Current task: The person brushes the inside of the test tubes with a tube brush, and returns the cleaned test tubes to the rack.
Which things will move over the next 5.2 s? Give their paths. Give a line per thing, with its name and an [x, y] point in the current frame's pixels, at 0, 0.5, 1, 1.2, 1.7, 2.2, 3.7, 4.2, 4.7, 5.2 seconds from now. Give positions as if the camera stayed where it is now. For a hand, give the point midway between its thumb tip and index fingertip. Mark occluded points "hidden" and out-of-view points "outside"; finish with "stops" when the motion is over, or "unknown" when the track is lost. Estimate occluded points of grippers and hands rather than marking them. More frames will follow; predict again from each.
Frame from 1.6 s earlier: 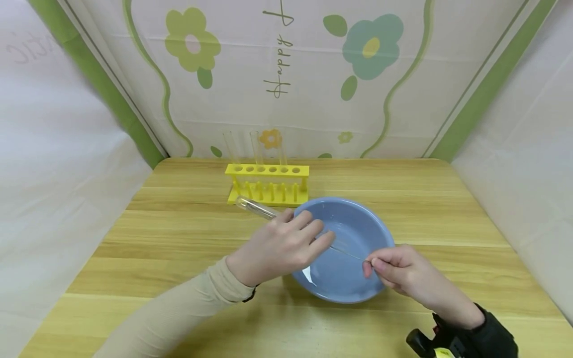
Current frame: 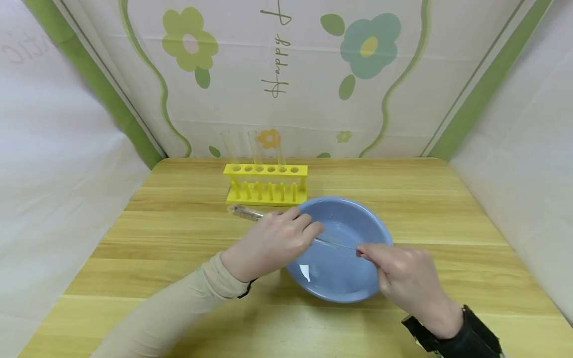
clear glass test tube: [283, 226] [282, 226] [281, 225] [279, 224] [276, 222] [273, 220] [272, 220] [267, 219] [272, 222] [282, 226]
wire-handled tube brush: [298, 233] [304, 235] [316, 236] [325, 238] [340, 241] [345, 243] [345, 248] [340, 245] [330, 248] [308, 239]
left hand: [308, 230] [309, 236] [308, 236] [306, 236] [302, 233] [299, 231] [295, 226] [291, 221] [299, 227] [305, 232]
right hand: [364, 257] [376, 253] [396, 255] [404, 255] [415, 255] [417, 260] [409, 277] [400, 271] [391, 275] [373, 272]

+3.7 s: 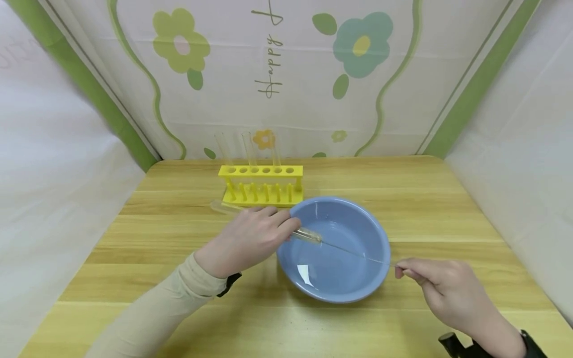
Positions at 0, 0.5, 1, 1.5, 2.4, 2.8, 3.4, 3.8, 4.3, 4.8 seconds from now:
clear glass test tube: [267, 222] [261, 220] [266, 223] [276, 228] [279, 225] [278, 227] [272, 226] [270, 225] [265, 224] [263, 223]
wire-handled tube brush: [340, 249] [335, 245] [325, 249] [303, 240] [292, 229] [293, 234] [305, 238] [320, 242] [333, 246] [339, 247]
left hand: [290, 227] [286, 222] [294, 228] [300, 234] [304, 231] [300, 233] [299, 239] [295, 237] [291, 236] [288, 234]
right hand: [404, 276] [396, 270] [386, 274] [368, 272] [353, 262] [356, 262] [383, 261] [401, 260] [412, 263] [417, 266]

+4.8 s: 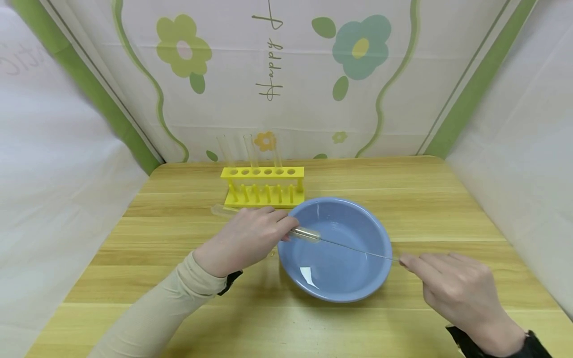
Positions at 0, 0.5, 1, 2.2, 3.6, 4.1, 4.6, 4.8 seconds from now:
clear glass test tube: [266, 223] [265, 223] [265, 223] [284, 234] [285, 232] [285, 233] [280, 230] [278, 230]
wire-handled tube brush: [341, 246] [345, 247] [346, 251] [313, 247] [297, 237] [303, 241] [319, 244] [325, 245]
left hand: [291, 234] [289, 234] [289, 231] [313, 239] [305, 237] [307, 245] [305, 243] [302, 243]
right hand: [418, 263] [420, 265] [410, 278] [377, 280] [363, 261] [381, 259] [396, 258] [400, 259]

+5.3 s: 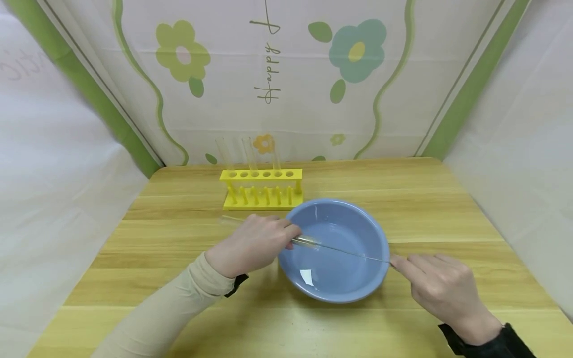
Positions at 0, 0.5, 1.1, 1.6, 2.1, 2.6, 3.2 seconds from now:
clear glass test tube: [270, 232] [268, 230] [260, 229] [252, 225] [264, 197] [287, 162] [288, 152]
wire-handled tube brush: [335, 250] [344, 251] [354, 252] [366, 250] [383, 248] [375, 252] [373, 252]
left hand: [295, 244] [290, 244] [285, 243] [278, 239] [276, 201] [290, 143] [293, 134]
right hand: [408, 261] [411, 265] [424, 266] [448, 263] [462, 259] [449, 260] [444, 258]

